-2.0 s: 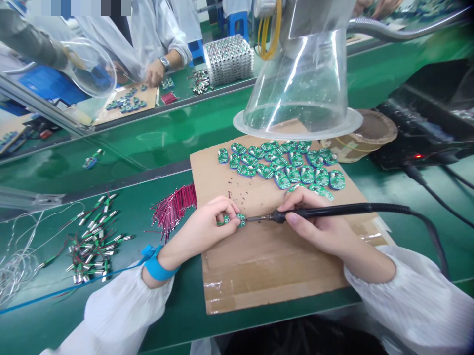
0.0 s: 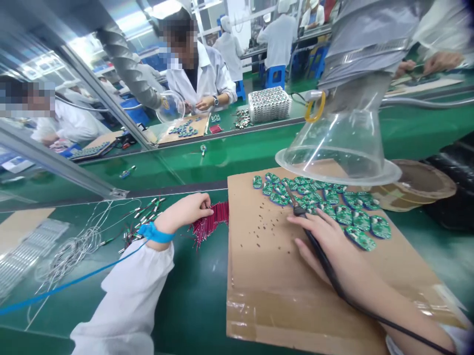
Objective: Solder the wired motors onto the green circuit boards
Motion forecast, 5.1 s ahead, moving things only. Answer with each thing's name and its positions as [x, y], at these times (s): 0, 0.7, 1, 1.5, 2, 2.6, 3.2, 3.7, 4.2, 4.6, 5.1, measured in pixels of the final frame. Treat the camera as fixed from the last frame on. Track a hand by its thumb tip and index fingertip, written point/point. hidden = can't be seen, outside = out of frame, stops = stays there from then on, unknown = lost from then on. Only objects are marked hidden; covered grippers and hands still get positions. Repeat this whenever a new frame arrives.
black soldering iron: [317, 247] [291, 225] [295, 259] [294, 258] [303, 258] [316, 262] [322, 273] [322, 280] [326, 278] [310, 283] [308, 280]
green circuit board: [280, 199] [274, 197] [271, 227] [275, 243] [273, 235] [278, 237] [278, 240] [278, 246] [279, 252] [278, 255] [281, 257]
short red wire: hidden [245, 214] [259, 229] [261, 232] hidden hidden hidden hidden hidden hidden hidden
left hand: [214, 210]/[209, 209] [247, 220]/[244, 222] [262, 235]/[259, 238] [260, 235]/[260, 244] [272, 249]/[274, 251] [282, 245]/[280, 248] [282, 258]/[279, 260] [291, 278]/[283, 273] [291, 276]/[278, 269] [283, 265]/[272, 264] [272, 257]/[268, 261]
right hand: [301, 239]/[291, 221] [289, 219]/[273, 203] [289, 250]/[268, 235] [281, 250]/[268, 234] [277, 244]/[276, 247] [290, 246]/[288, 249] [293, 256]/[289, 258] [291, 265]/[290, 270] [290, 272]/[287, 260] [275, 304]/[277, 257] [273, 302]/[277, 260]

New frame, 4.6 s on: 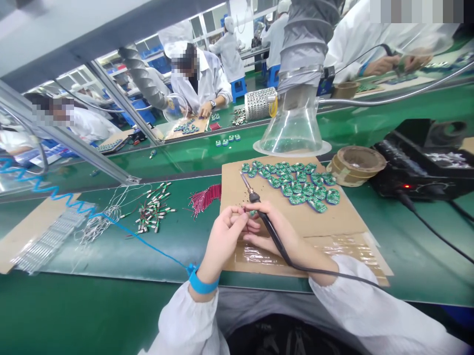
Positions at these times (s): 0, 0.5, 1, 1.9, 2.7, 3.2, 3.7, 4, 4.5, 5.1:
black soldering iron: [267, 223] [267, 222] [274, 221] [276, 222] [270, 228] [281, 225] [282, 222] [280, 219] [283, 215] [297, 209]
short red wire: hidden hidden [247, 217] [244, 219] [245, 216] [250, 215] [250, 213] [248, 212] [260, 205] [247, 202]
left hand: [250, 212]/[246, 216] [244, 208]/[243, 214] [248, 211]/[247, 217] [244, 208]/[244, 213] [240, 207]/[242, 217] [239, 211]/[243, 214] [207, 187]/[208, 184] [215, 191]/[217, 187] [257, 206]/[257, 204] [245, 204]/[248, 204]
right hand: [245, 238]/[247, 208] [245, 238]/[247, 210] [254, 220]/[252, 211] [254, 223]/[255, 210] [253, 225]/[249, 218] [263, 217]/[262, 214] [263, 216]/[264, 214] [263, 215]/[264, 211] [265, 207]/[267, 205] [280, 205]/[282, 191]

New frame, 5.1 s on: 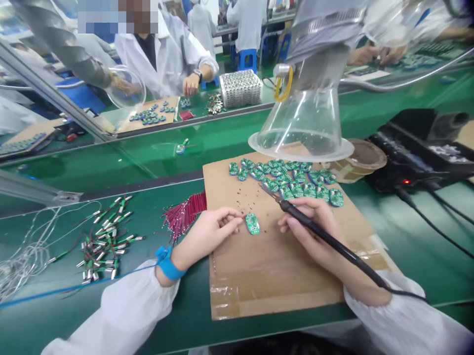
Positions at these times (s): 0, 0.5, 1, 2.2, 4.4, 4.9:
black soldering iron: [315, 228] [321, 222] [315, 233] [313, 233] hidden [268, 226]
left hand: [241, 221]/[243, 218] [242, 229]/[241, 233] [243, 233]/[239, 239] [242, 231]/[239, 238] [128, 236]/[136, 230] [130, 218]/[125, 212]
right hand: [289, 222]/[291, 204] [307, 217]/[306, 217] [291, 231]/[292, 228] [288, 232]/[288, 227] unknown

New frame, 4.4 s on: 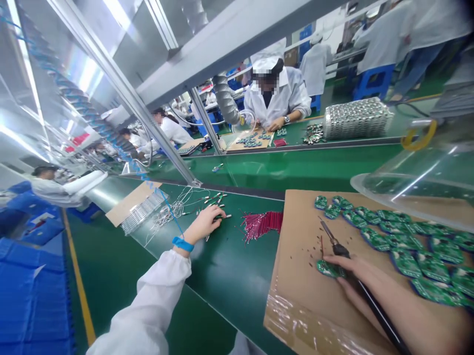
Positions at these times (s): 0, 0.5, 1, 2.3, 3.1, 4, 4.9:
black soldering iron: hidden [358, 281] [356, 285] outside [462, 310] outside [469, 313]
green circuit board: hidden [328, 268] [323, 263] [335, 262] stops
small wired motor: hidden [220, 204] [225, 197] [313, 252] [314, 252] stops
left hand: [220, 219]/[224, 217] [223, 208]/[221, 202] [225, 191]/[223, 193] [327, 259]/[326, 264] stops

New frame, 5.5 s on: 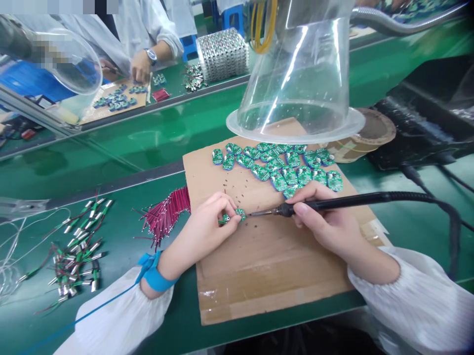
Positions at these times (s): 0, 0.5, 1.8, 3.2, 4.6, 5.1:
right hand: [292, 205]/[291, 207] [293, 203]/[293, 206] [288, 208]/[289, 209] stops

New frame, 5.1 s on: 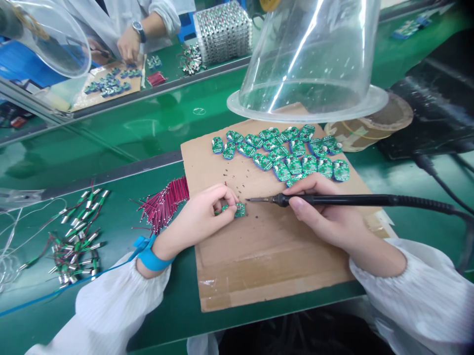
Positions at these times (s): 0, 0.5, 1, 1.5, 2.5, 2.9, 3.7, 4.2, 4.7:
black soldering iron: [314, 199] [316, 199] [314, 198] [316, 197] [325, 187] [324, 189] [340, 196] [322, 202] [314, 203]
right hand: [290, 200]/[289, 197] [291, 198]/[290, 194] [289, 199]/[289, 194] [292, 195]/[291, 191] [305, 185]/[303, 177] [300, 187]/[300, 179] [322, 189]/[318, 186] [298, 202]/[295, 201] [290, 205]/[288, 201]

